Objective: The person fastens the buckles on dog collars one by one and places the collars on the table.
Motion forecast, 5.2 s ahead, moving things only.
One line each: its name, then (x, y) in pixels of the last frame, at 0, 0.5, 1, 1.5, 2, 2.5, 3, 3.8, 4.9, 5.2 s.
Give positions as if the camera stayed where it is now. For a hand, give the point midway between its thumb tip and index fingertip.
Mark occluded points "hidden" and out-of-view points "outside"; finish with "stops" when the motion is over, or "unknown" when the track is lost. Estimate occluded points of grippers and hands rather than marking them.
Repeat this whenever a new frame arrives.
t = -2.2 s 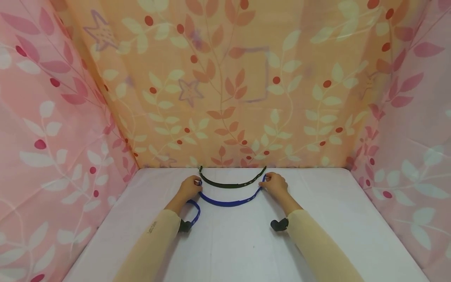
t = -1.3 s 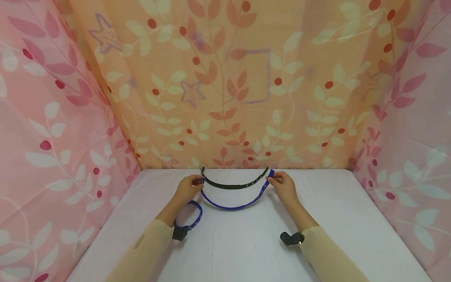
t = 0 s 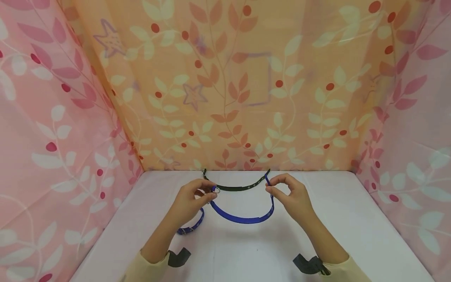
blue dog collar: (242, 220) (247, 226) (248, 227) (246, 229) (246, 229) (246, 230) (247, 225) (248, 231) (247, 237) (247, 231)
left hand: (216, 192) (225, 201) (228, 201) (232, 207) (237, 212) (240, 213) (239, 207) (239, 210) (238, 209) (229, 202)
right hand: (268, 187) (266, 196) (261, 206) (252, 213) (247, 217) (246, 217) (248, 212) stops

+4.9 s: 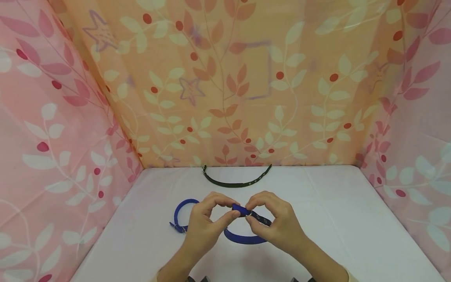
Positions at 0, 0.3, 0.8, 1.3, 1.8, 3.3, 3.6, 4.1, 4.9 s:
blue dog collar: (247, 239) (246, 233) (245, 235) (251, 236) (249, 235) (244, 235) (245, 229) (245, 235) (246, 230)
left hand: (237, 210) (228, 203) (228, 204) (241, 210) (242, 208) (241, 211) (239, 209) (236, 209) (218, 198)
right hand: (247, 215) (247, 213) (244, 213) (249, 209) (251, 204) (251, 211) (248, 210) (246, 211) (250, 209)

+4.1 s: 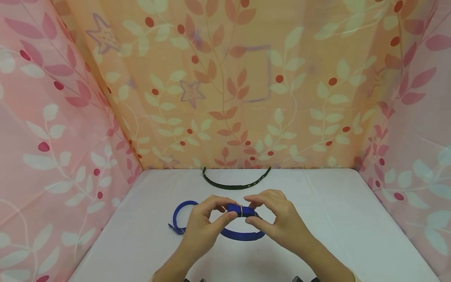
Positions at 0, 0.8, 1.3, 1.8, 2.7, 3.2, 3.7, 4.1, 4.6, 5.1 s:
left hand: (235, 210) (217, 199) (233, 207) (239, 213) (247, 220) (242, 212) (242, 215) (241, 214) (239, 213) (243, 217)
right hand: (245, 213) (249, 210) (250, 207) (247, 213) (250, 210) (250, 210) (251, 209) (254, 209) (255, 215) (254, 220)

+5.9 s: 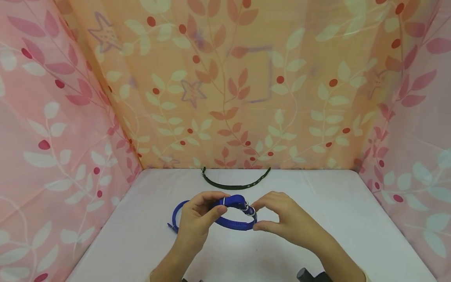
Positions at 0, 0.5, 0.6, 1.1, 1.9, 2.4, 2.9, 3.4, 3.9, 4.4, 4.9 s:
blue dog collar: (236, 225) (242, 212) (242, 210) (242, 202) (245, 192) (245, 183) (244, 178) (245, 172) (243, 177) (241, 186) (240, 192)
right hand: (251, 222) (259, 209) (259, 209) (266, 206) (268, 225) (265, 203) (264, 198) (263, 189) (258, 193) (254, 200) (253, 205)

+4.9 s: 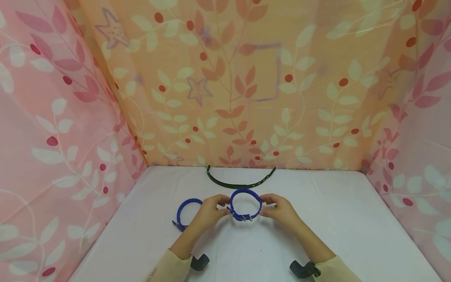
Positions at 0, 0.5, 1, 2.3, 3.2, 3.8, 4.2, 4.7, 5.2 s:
left hand: (230, 206) (229, 212) (229, 216) (229, 214) (223, 193) (215, 178) (208, 171) stops
right hand: (258, 205) (258, 210) (257, 213) (260, 208) (264, 190) (267, 173) (270, 169) (272, 172) (269, 176)

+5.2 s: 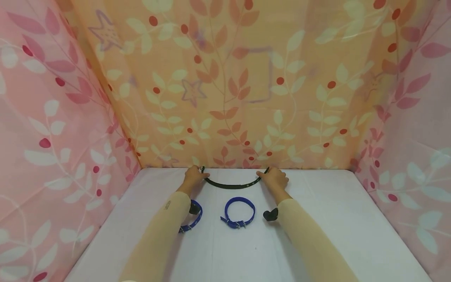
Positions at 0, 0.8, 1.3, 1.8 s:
right hand: (262, 176) (262, 173) (261, 171) (259, 165)

